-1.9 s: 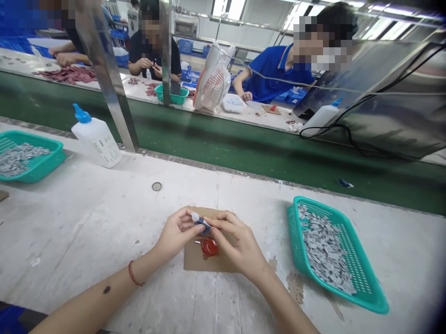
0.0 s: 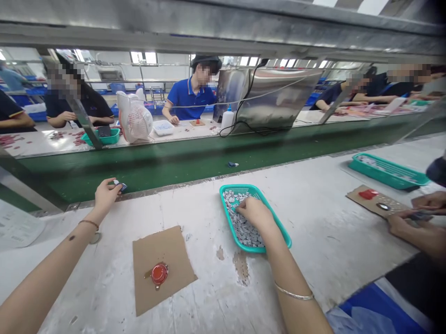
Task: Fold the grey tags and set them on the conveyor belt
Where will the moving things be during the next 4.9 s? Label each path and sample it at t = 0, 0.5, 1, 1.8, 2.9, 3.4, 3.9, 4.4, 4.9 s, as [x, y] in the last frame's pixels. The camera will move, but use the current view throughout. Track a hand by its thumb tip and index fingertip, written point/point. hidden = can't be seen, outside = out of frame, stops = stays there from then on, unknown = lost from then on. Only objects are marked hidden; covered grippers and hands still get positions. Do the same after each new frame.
blue and grey plastic piece: [233, 164] [233, 164] [233, 164] [190, 181] [116, 252] stops
small grey tag: hidden hidden [231, 198] [230, 201] [168, 237] [143, 269] [142, 266] [135, 250] [135, 250]
left hand: [121, 184]/[117, 179] [145, 172]/[143, 167] [213, 172]/[216, 165] [189, 183]/[193, 181] [135, 248]/[137, 246] [136, 250]/[138, 246] [135, 250]/[138, 245] [136, 252]/[140, 244] [136, 251]/[137, 250]
right hand: [237, 209]/[239, 215] [234, 201]/[232, 203] [235, 203]/[227, 201] [231, 203]/[226, 202] [171, 238]/[171, 238] [147, 268]/[142, 280] [143, 262]/[140, 267] [134, 247]/[135, 248] [134, 250]/[135, 250]

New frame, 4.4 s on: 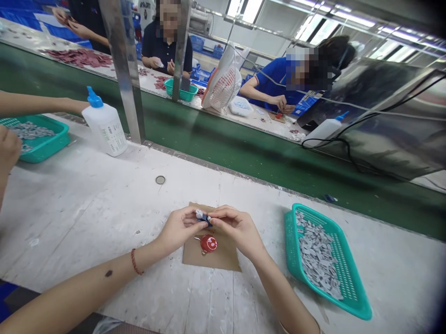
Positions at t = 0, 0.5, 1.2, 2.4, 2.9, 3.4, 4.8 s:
blue and grey plastic piece: [203, 217] [201, 216] [200, 216] [202, 192] hidden hidden hidden
blue and grey plastic piece: [331, 198] [331, 198] [331, 198] [331, 198] [331, 198] [331, 198] [264, 204]
small grey tag: [210, 220] [208, 219] [206, 219] [179, 184] hidden hidden hidden
left hand: [209, 222]/[209, 216] [208, 222]/[205, 219] [206, 220]/[204, 218] [181, 185]/[178, 182] unknown
right hand: [211, 218]/[208, 217] [209, 219]/[206, 219] [203, 206]/[196, 207] [296, 214]/[283, 210] [306, 239]/[299, 235] [308, 243]/[296, 236] [313, 241]/[303, 234]

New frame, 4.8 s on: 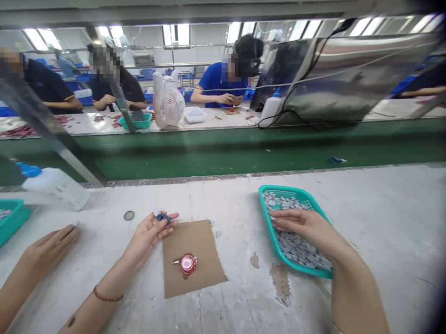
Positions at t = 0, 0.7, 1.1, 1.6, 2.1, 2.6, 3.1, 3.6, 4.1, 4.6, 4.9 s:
blue and grey plastic piece: [163, 218] [152, 235] [155, 237] [157, 239] [159, 239] [159, 239] [159, 240] [155, 241] stops
small grey tag: [272, 218] [268, 214] [237, 214] [198, 243] [194, 244] [182, 260] [181, 261] [183, 257] [180, 240] [166, 242] [166, 242]
left hand: [168, 217]/[169, 214] [162, 238]/[162, 233] [165, 241]/[165, 235] [166, 243]/[166, 237] [167, 243]/[168, 237] [167, 243]/[168, 238] [167, 244]/[168, 238] [164, 244]/[162, 238] [167, 245]/[164, 242] stops
right hand: [275, 219]/[269, 215] [270, 216]/[267, 211] [235, 217]/[235, 214] [198, 243]/[193, 241] [197, 244]/[194, 247] [188, 258]/[181, 262] [187, 259]/[180, 264] [189, 256]/[182, 260] [182, 239]/[179, 241] [169, 240]/[165, 244] [169, 241]/[166, 247]

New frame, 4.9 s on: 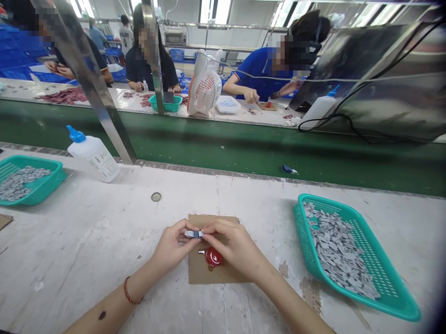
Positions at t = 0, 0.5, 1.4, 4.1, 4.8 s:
blue and grey plastic piece: [194, 234] [195, 233] [205, 246] hidden hidden
small grey tag: [201, 234] [204, 234] [218, 245] hidden hidden
left hand: [200, 237]/[198, 234] [200, 235]/[202, 229] [209, 243]/[216, 239] unknown
right hand: [205, 234]/[201, 239] [210, 234]/[205, 240] [221, 240]/[204, 225] [313, 226]/[306, 225] [315, 213]/[311, 214]

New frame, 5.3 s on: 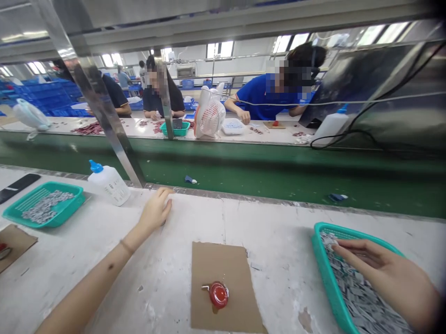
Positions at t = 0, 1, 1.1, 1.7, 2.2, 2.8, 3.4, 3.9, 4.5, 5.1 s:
blue and grey plastic piece: [190, 180] [169, 289] [168, 310] [195, 333] outside outside [255, 294] [192, 188] [190, 195] [190, 195]
blue and grey plastic piece: [338, 198] [338, 198] [338, 198] [338, 198] [338, 198] [338, 198] [338, 198] [338, 198] [338, 198] [219, 209]
small grey tag: [334, 243] [218, 296] [215, 299] [216, 321] [216, 330] [224, 331] [229, 264] hidden hidden hidden
small grey tag: hidden hidden hidden hidden hidden hidden hidden hidden [332, 251] [265, 274]
left hand: [169, 201]/[175, 195] [176, 281]/[175, 258] [174, 301]/[177, 286] [205, 327]/[203, 311] [213, 330]/[214, 322] outside/[221, 328] [223, 259]/[222, 249] [181, 182]/[178, 180] [224, 190]/[224, 184] [217, 208]/[222, 204]
right hand: [331, 248]/[336, 248] [220, 299]/[212, 304] [218, 300]/[211, 307] [219, 326]/[218, 324] outside [222, 319]/[229, 318] [276, 283]/[247, 264] [355, 277]/[344, 271] [339, 254]/[330, 248] [272, 274]/[263, 261]

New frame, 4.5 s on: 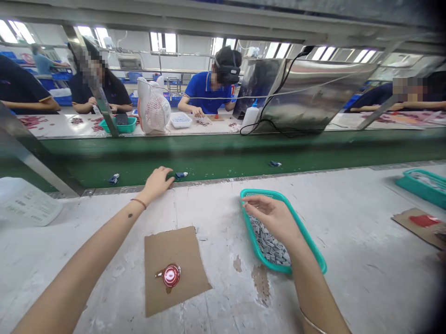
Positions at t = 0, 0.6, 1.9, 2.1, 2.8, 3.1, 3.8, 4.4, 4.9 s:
blue and grey plastic piece: [181, 174] [156, 194] [106, 305] [105, 306] [104, 309] [104, 310] [110, 315] [111, 320] [111, 308]
small grey tag: [243, 203] [198, 236] [166, 272] [168, 273] [164, 275] [162, 276] [150, 297] [149, 302] [154, 283]
left hand: [172, 177]/[172, 172] [161, 194]/[166, 189] [131, 293]/[140, 281] [131, 294]/[140, 282] [131, 295]/[142, 283] [132, 298]/[140, 283] [149, 301]/[152, 288] [150, 304]/[154, 292] [152, 288]/[155, 272]
right hand: [246, 204]/[243, 202] [201, 233]/[197, 227] [174, 270]/[161, 273] [175, 272]/[163, 275] [164, 275]/[158, 279] [162, 274]/[156, 282] [150, 301]/[150, 296] [150, 303]/[149, 303] [168, 299]/[136, 288]

